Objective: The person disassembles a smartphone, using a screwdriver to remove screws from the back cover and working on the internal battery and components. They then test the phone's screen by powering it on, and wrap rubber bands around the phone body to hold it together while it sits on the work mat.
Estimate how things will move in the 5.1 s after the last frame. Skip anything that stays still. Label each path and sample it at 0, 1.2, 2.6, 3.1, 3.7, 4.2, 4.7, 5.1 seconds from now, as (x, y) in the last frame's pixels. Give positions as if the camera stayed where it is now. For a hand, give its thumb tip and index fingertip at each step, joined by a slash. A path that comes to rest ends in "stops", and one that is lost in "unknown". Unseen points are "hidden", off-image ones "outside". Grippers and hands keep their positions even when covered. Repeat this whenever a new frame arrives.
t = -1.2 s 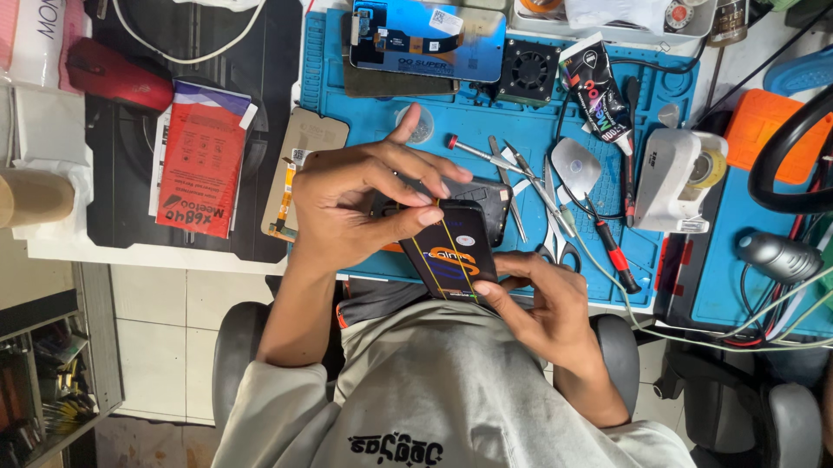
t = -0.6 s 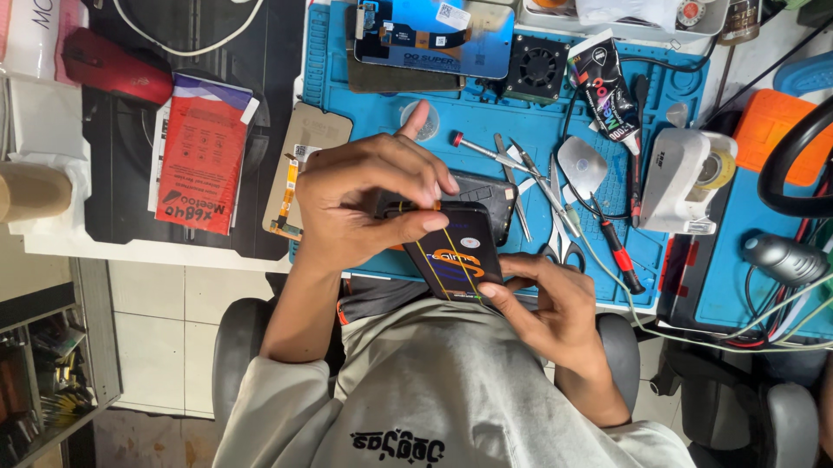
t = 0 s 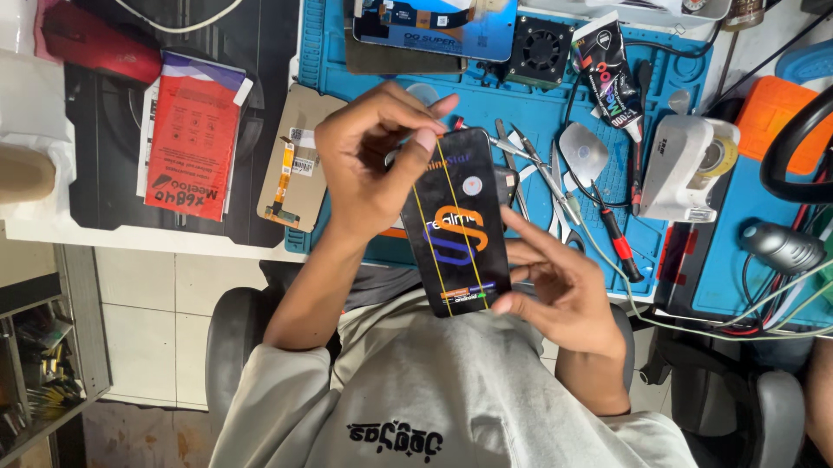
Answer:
black smartphone: (454, 222) (419, 221) (358, 194) (381, 191) (396, 174) (417, 195) (402, 169) (411, 165)
yellow rubber band: hidden hidden hidden hidden outside (436, 131) (429, 168) (437, 157)
left hand: (435, 129)/(435, 132) (332, 150)/(445, 112) (287, 159)/(369, 131) (380, 162)/(386, 144) (376, 142)/(385, 125) (412, 175)/(407, 134) (377, 144)/(385, 135) (385, 144)/(394, 126)
right hand: (494, 302)/(510, 208) (439, 321)/(475, 203) unknown

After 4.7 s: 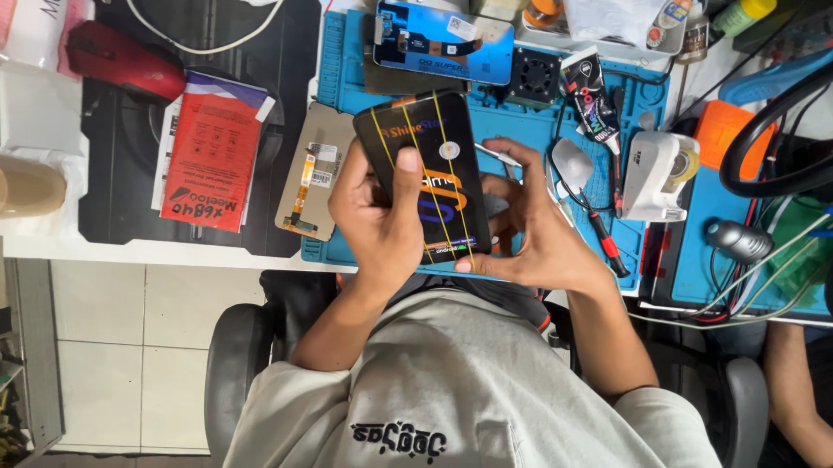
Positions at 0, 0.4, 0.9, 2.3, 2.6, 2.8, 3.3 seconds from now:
black smartphone: (427, 177) (433, 174) (422, 176) (374, 182) (396, 179) (418, 183) (454, 207)
yellow rubber band: (452, 175) (458, 166) (414, 177) (354, 184) (381, 179) (408, 180) hidden
yellow rubber band: hidden hidden hidden hidden hidden (473, 15) (462, 211)
left hand: (412, 153)/(414, 146) (420, 153)/(423, 138) (361, 140)/(403, 92) (318, 143)/(398, 131) (353, 146)/(426, 135) (379, 140)/(431, 115) (451, 175)/(448, 123)
right hand: (461, 266)/(495, 139) (477, 240)/(530, 167) (463, 271)/(489, 246) unknown

